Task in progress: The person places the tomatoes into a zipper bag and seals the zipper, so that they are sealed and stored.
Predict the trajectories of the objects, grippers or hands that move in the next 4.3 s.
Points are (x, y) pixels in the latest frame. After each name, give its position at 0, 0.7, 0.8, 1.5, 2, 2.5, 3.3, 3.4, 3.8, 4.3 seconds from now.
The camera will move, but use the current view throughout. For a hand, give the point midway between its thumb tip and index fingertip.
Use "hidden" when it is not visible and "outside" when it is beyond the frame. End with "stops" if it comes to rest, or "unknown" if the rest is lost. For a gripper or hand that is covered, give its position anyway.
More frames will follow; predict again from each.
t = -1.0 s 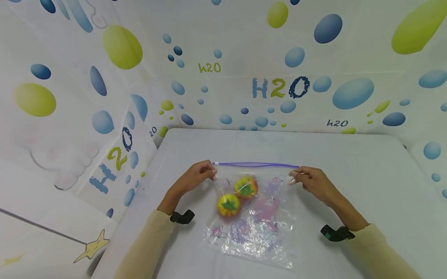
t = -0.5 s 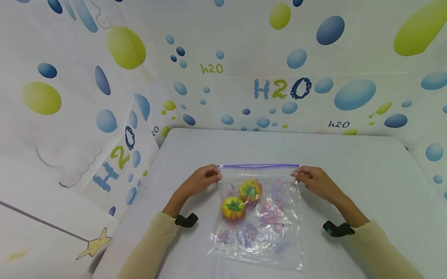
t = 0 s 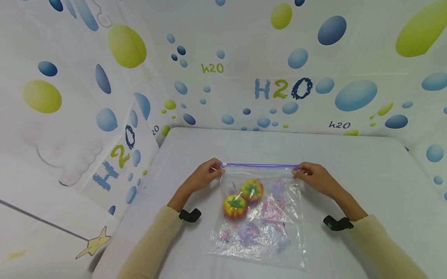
right hand: (288, 174) (259, 160) (250, 160) (218, 165) (219, 165) (222, 167) (226, 166) stops

